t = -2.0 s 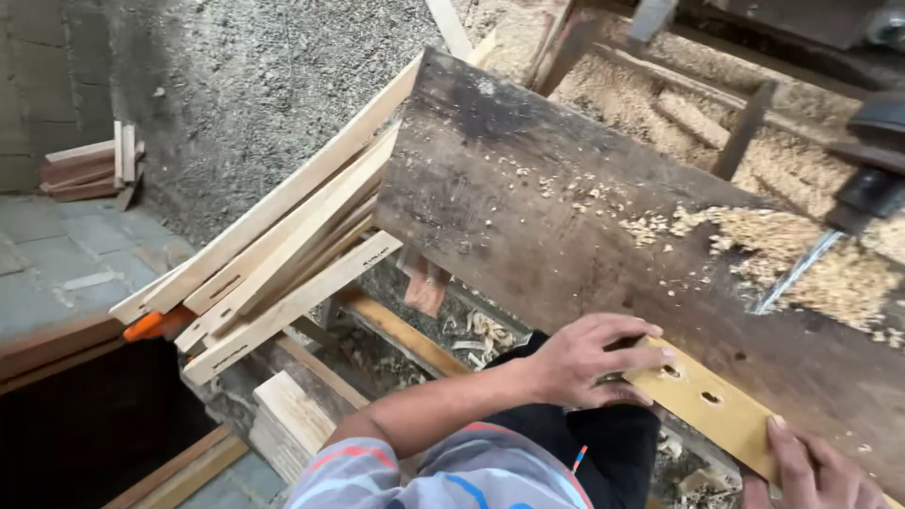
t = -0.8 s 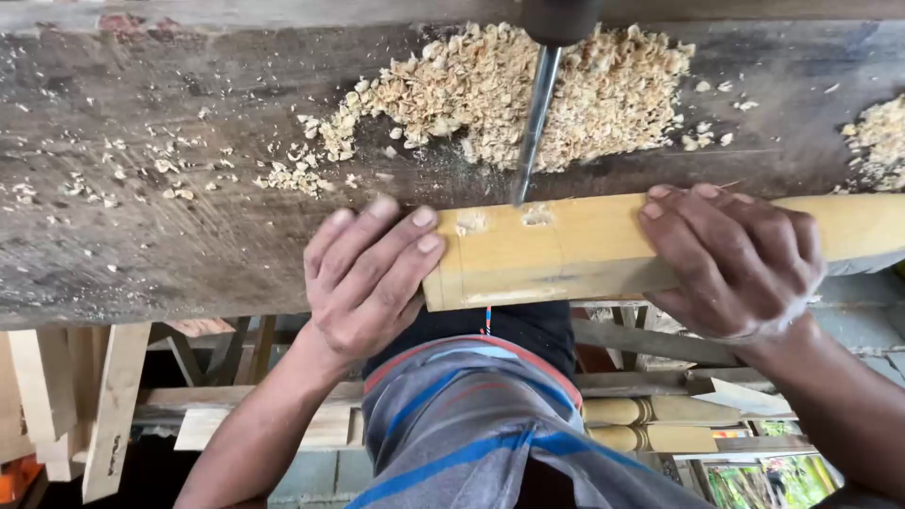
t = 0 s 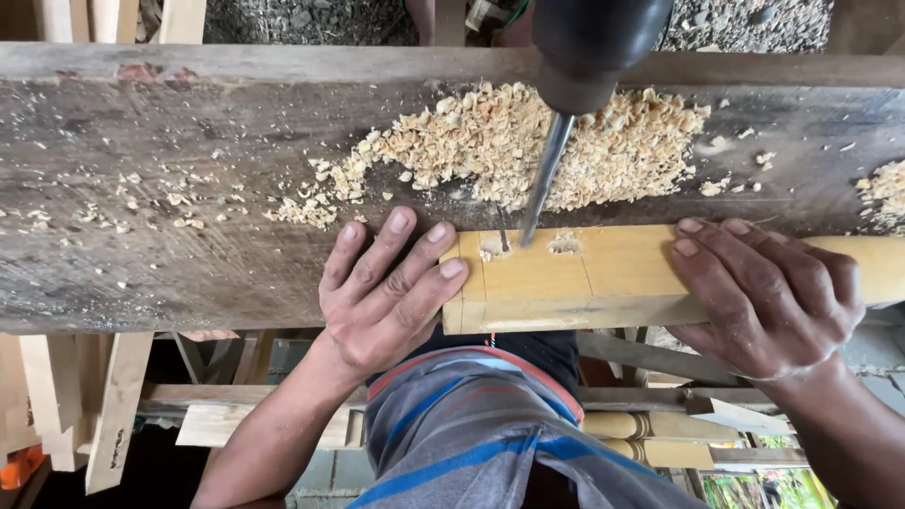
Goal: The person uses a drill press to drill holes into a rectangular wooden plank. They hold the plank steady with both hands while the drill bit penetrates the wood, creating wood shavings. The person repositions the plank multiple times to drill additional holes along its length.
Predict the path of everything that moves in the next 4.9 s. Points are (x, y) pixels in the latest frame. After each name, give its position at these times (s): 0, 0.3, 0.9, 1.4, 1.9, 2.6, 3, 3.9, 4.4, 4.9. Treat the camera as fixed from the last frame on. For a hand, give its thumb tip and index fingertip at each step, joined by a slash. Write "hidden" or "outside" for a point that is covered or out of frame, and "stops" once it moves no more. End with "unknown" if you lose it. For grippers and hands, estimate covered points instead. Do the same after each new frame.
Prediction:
yellow wooden plank with drilled holes and a turned end: (645, 271) (643, 267) (656, 275) (665, 273) (666, 267) (645, 272) (664, 269) (663, 266) (669, 265) (677, 267)
left hand: (446, 276)/(459, 265) (450, 272)/(457, 261) (416, 275)/(460, 253) (410, 271)/(460, 240) (404, 271)/(459, 249) (433, 288)/(459, 269) (423, 266)/(467, 248) (425, 282)/(471, 261) (427, 272)/(474, 252) (432, 266)/(481, 241)
right hand: (666, 327)/(677, 241) (668, 325)/(678, 240) (671, 336)/(694, 235) (679, 309)/(708, 231) (672, 320)/(709, 224) (669, 328)/(684, 241) (676, 326)/(702, 232) (687, 332)/(701, 235) (685, 327)/(708, 235) (672, 324)/(715, 235)

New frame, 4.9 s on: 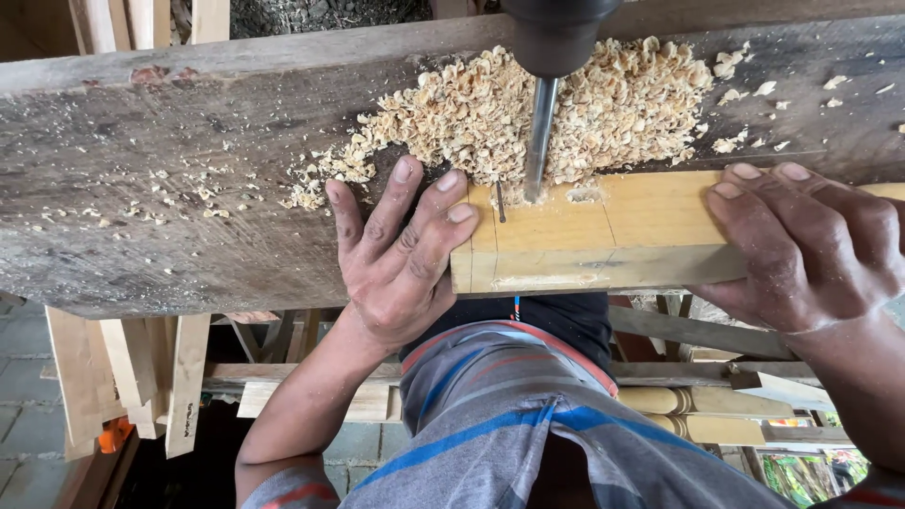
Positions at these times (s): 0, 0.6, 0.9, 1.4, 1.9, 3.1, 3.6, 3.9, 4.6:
yellow wooden plank with drilled holes and a turned end: (672, 228) (652, 235) (671, 228) (670, 231) (670, 232) (674, 221) (698, 203) (683, 215) (685, 215)
left hand: (429, 239)/(473, 213) (436, 268)/(466, 243) (438, 249)/(477, 224) (442, 252)/(477, 233) (420, 241)/(470, 222) (435, 246)/(460, 206) (449, 224)/(485, 203) (422, 219)/(472, 208) (452, 215)/(476, 209)
right hand: (672, 287)/(718, 193) (709, 301)/(702, 195) (675, 281)/(719, 196) (683, 302)/(714, 196) (688, 287)/(718, 185) (699, 284)/(726, 171) (686, 252)/(753, 174) (685, 270)/(729, 170) (689, 269)/(739, 169)

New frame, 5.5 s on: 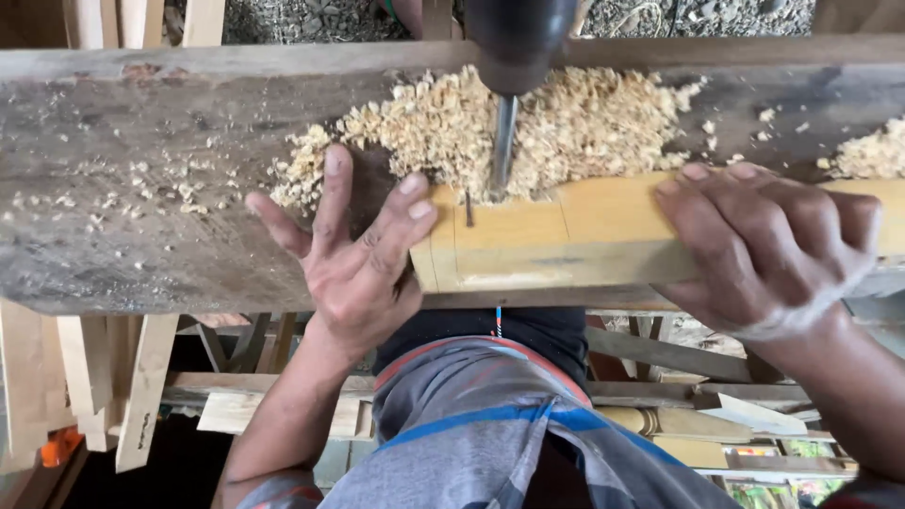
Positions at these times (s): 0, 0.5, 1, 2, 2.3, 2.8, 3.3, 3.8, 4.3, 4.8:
yellow wooden plank with drilled holes and a turned end: (628, 228) (615, 439) (600, 417) (590, 239) (594, 234) (593, 233) (596, 229) (599, 226) (605, 227) (618, 219)
left hand: (404, 226)/(433, 209) outside/(424, 492) (533, 483)/(495, 412) (441, 229)/(443, 235) (439, 221)/(443, 233) (409, 228)/(429, 230) (408, 226)/(425, 224) (411, 209)/(426, 208) (425, 199)/(432, 209) (431, 219)/(441, 213)
right hand: (617, 279)/(674, 189) (656, 372)/(638, 343) (604, 402)/(608, 363) (621, 295)/(625, 213) (630, 294)/(632, 207) (630, 294)/(636, 205) (630, 292)/(639, 202) (623, 288)/(647, 195) (617, 285)/(654, 199) (638, 284)/(659, 192)

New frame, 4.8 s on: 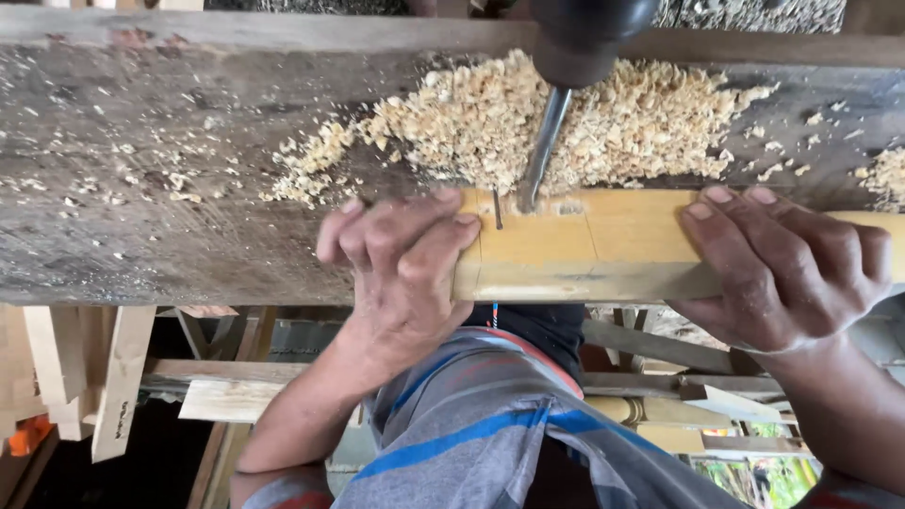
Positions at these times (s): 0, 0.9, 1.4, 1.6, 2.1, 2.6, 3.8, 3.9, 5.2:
yellow wooden plank with drilled holes and a turned end: (652, 243) (653, 241) (654, 233) (634, 245) (611, 249) (613, 251) (621, 240) (621, 238) (643, 228)
left hand: (447, 233)/(463, 231) (442, 222)/(457, 224) (447, 230)/(457, 219) (439, 237)/(448, 249) (430, 242)/(441, 252) (421, 244)/(441, 248) (414, 231)/(428, 222) (408, 228)/(424, 227) (418, 235)/(459, 219)
right hand: (666, 309)/(691, 212) (669, 298)/(692, 204) (669, 301)/(691, 200) (655, 298)/(671, 213) (639, 307)/(649, 221) (641, 317)/(651, 220) (644, 299)/(665, 197) (644, 301)/(667, 200) (664, 291)/(681, 197)

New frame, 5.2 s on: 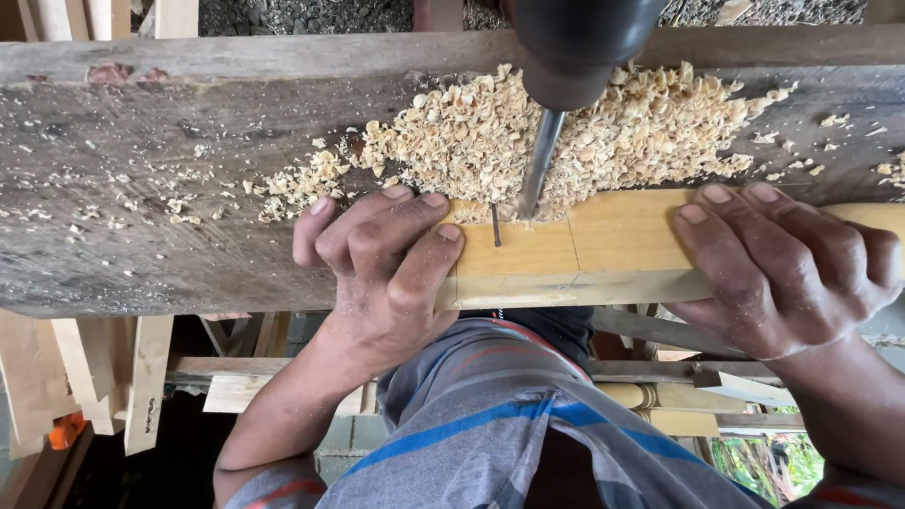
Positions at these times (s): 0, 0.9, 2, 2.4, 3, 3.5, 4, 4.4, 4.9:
yellow wooden plank with drilled holes and a turned end: (642, 245) (645, 243) (646, 241) (642, 238) (651, 286) (661, 278) (652, 279) (626, 279) (642, 336)
left hand: (413, 254)/(452, 241) (436, 252)/(453, 252) (455, 237)/(448, 246) (447, 237)/(442, 244) (417, 279)/(430, 285) (438, 297)/(436, 278) (432, 273)/(431, 269) (432, 304)/(426, 293) (437, 301)/(414, 322)
right hand: (666, 308)/(684, 207) (668, 307)/(687, 214) (684, 309)/(684, 208) (678, 307)/(682, 202) (676, 337)/(696, 227) (674, 328)/(710, 222) (679, 307)/(697, 231) (656, 306)/(672, 233) (697, 411)/(694, 290)

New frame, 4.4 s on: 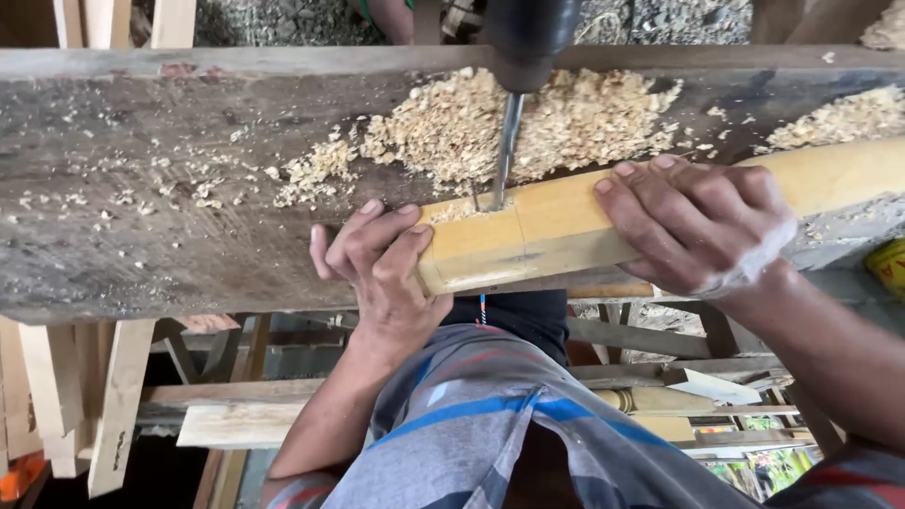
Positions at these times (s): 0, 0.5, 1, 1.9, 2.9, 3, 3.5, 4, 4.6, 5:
yellow wooden plank with drilled holes and a turned end: (575, 221) (587, 251) (582, 218) (584, 203) (591, 199) (590, 199) (619, 190) (617, 198) (606, 187) (603, 187)
left hand: (423, 263)/(420, 243) (429, 253)/(415, 249) (414, 257)/(399, 225) (413, 220)/(400, 193) (399, 217)/(422, 195) (400, 217)/(427, 190) (448, 199)/(447, 187) (451, 195)/(449, 182) (404, 205)/(433, 179) (416, 203)/(433, 189)
right hand: (597, 235)/(604, 181) (626, 294)/(618, 210) (606, 245)/(609, 175) (608, 253)/(615, 165) (612, 245)/(620, 169) (616, 251)/(624, 168) (622, 249)/(660, 168) (626, 236)/(654, 166) (622, 241)/(634, 157) (625, 239)/(630, 159)

